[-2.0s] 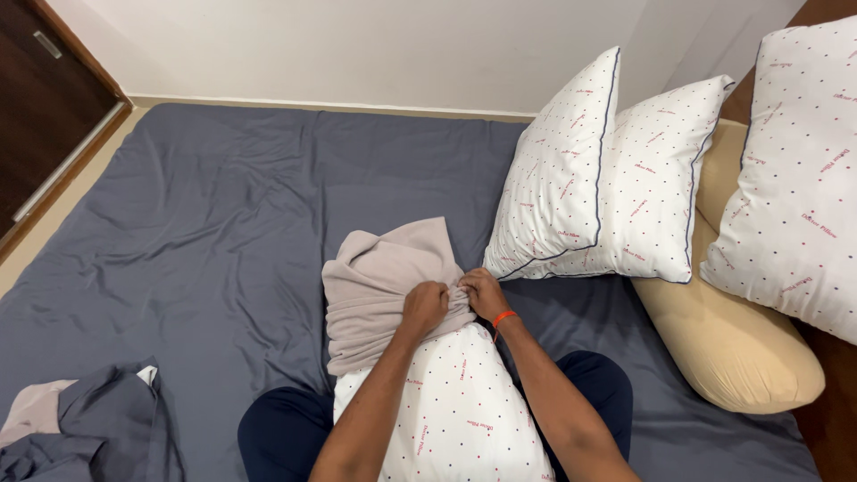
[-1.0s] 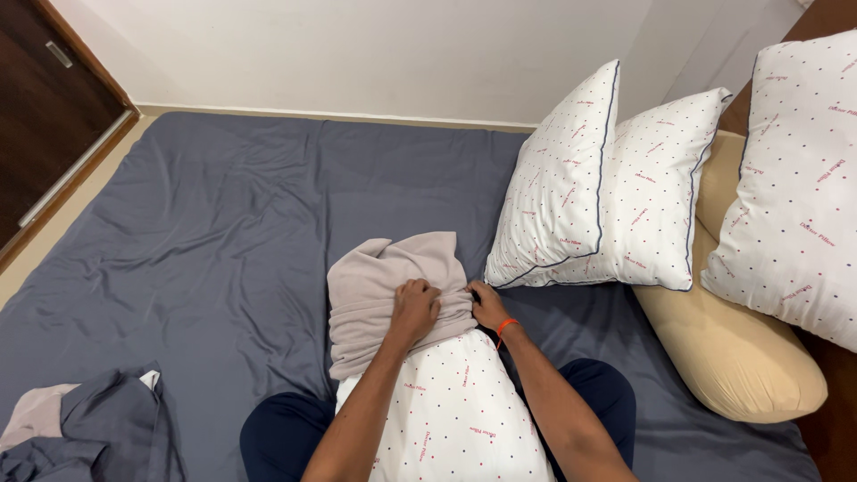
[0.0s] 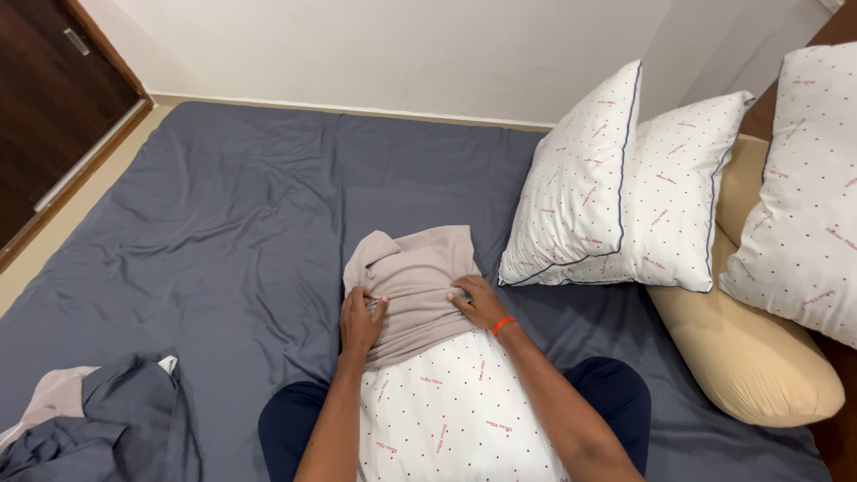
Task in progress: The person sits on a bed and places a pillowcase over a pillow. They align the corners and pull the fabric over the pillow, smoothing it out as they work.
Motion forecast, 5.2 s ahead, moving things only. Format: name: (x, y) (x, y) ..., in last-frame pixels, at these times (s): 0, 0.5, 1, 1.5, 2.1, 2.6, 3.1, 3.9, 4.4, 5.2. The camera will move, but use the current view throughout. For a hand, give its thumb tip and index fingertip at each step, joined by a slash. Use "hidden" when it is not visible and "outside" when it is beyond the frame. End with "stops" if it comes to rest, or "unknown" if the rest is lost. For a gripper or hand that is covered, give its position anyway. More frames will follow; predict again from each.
left hand: (385, 298)/(369, 296) (364, 302)/(359, 310) (356, 312)/(353, 321) (360, 317)/(359, 316) (356, 312)/(351, 313) (357, 332)/(350, 296) (360, 325)/(344, 308) (408, 364)/(392, 322) (400, 358)/(401, 339) (377, 355)/(366, 329)
right hand: (449, 297)/(454, 288) (450, 301)/(454, 287) (410, 302)/(409, 298) (405, 305)/(400, 298) (482, 287)/(472, 262) (478, 285)/(484, 254) (496, 297)/(490, 279) (489, 327)/(485, 318) (507, 338)/(498, 311) (472, 323)/(472, 296)

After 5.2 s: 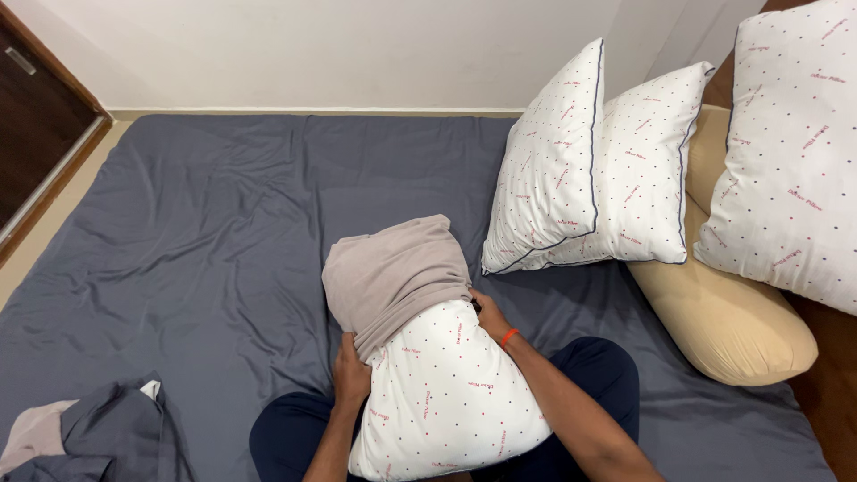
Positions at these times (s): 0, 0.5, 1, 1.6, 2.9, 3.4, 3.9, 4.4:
light mauve pillowcase: (396, 277) (400, 277) (400, 279) (398, 289) (405, 303) stops
white dotted pillow: (442, 379) (439, 376) (443, 379) (452, 399) (458, 421) (448, 427) (442, 427) (431, 430)
left hand: (364, 356)/(352, 331) (378, 340)/(353, 335) (358, 347)/(345, 344) (389, 365)/(389, 333) (463, 348)/(455, 351) (414, 358)/(409, 349) (399, 352)/(398, 348) (364, 355)/(356, 347)
right hand: (457, 316)/(455, 289) (452, 307)/(450, 286) (477, 312)/(483, 305) (465, 331)/(457, 317) (482, 347)/(479, 346) (457, 345)/(452, 339) (454, 338)/(453, 334) (379, 352)/(375, 342)

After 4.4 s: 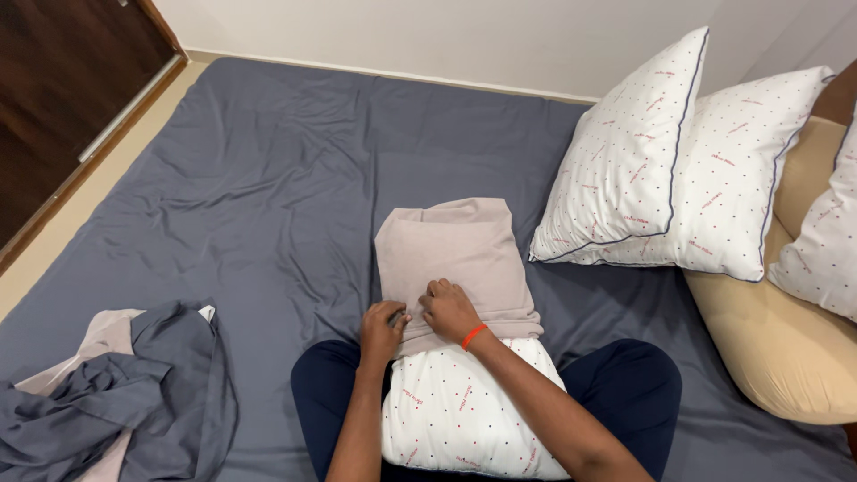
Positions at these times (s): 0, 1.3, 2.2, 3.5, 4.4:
white dotted pillow: (465, 399) (462, 396) (478, 396) (488, 391) (494, 387)
left hand: (409, 316)/(402, 307) (424, 322)/(417, 312) (450, 314)/(445, 305) (506, 305)/(504, 303) (488, 276)/(484, 275)
right hand: (424, 316)/(422, 306) (436, 315)/(426, 313) (480, 308)/(476, 290) (526, 307)/(522, 304) (515, 275)/(512, 271)

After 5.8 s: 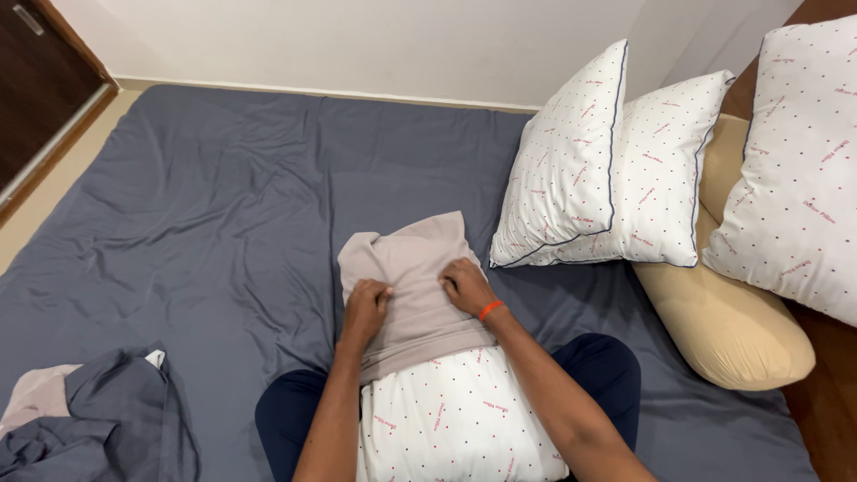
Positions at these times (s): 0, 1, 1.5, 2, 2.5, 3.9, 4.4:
white dotted pillow: (449, 406) (433, 416) (435, 415) (445, 404) (445, 404) (453, 408) (454, 413)
left hand: (392, 292)/(390, 291) (356, 314)/(358, 299) (355, 313)/(354, 293) (358, 314)/(356, 308) (358, 314)/(356, 308) (357, 298)/(356, 300) (345, 310)/(344, 314)
right hand: (443, 283)/(443, 281) (385, 303)/(379, 299) (372, 306)/(365, 300) (427, 276)/(420, 264) (462, 270)/(459, 264) (466, 273)/(470, 279) (477, 261)/(485, 268)

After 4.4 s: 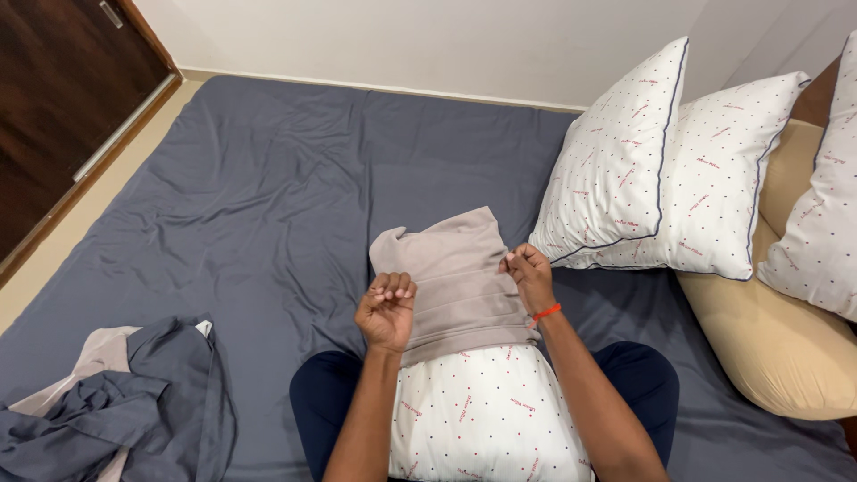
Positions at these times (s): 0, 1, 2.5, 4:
left hand: (380, 294)/(378, 298) (390, 303)/(385, 301) (437, 301)/(430, 295) (485, 313)/(483, 305)
right hand: (511, 256)/(518, 264) (512, 277)/(508, 260) (502, 284)/(495, 269) (524, 322)/(516, 314)

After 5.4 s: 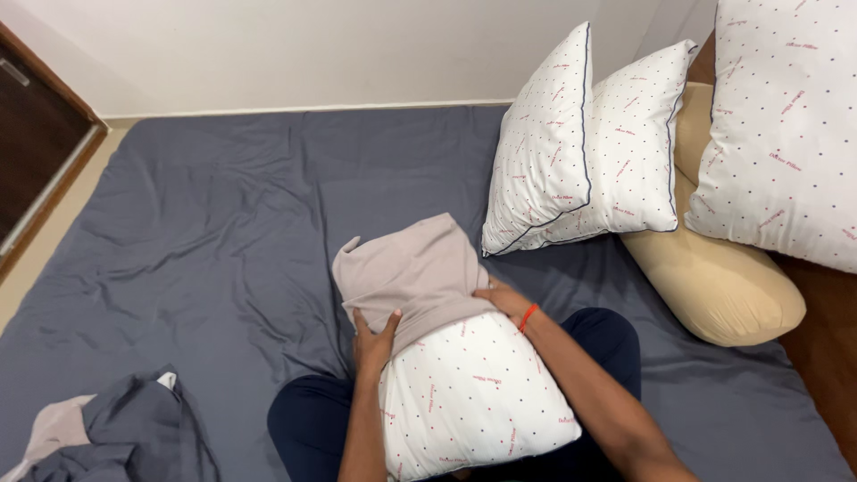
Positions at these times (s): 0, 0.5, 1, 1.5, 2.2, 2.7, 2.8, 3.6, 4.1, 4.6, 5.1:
light mauve pillowcase: (411, 278) (419, 196) (399, 257) (394, 259) (400, 255) (400, 256) (400, 255) (407, 258) (410, 267) (404, 257) (402, 246)
white dotted pillow: (466, 382) (457, 328) (427, 368) (429, 364) (441, 359) (445, 358) (444, 356) (442, 328) (446, 336) (442, 332) (442, 330)
left hand: (399, 310)/(354, 306) (376, 305)/(362, 304) (356, 327)/(332, 318) (410, 330)/(372, 304) (391, 324)/(353, 317) (373, 329)/(351, 327) (356, 307)/(340, 310) (326, 233)/(331, 241) (336, 223)/(328, 226) (322, 226)/(316, 227) (363, 250)/(357, 233)
right hand: (471, 292)/(469, 276) (385, 271)/(399, 221) (366, 349)/(344, 328) (462, 309)/(476, 277) (466, 300)/(480, 281) (482, 287)/(486, 295) (482, 250)/(482, 256) (442, 189)/(456, 188) (437, 176)/(439, 181) (437, 168)/(437, 165) (444, 204)/(441, 195)

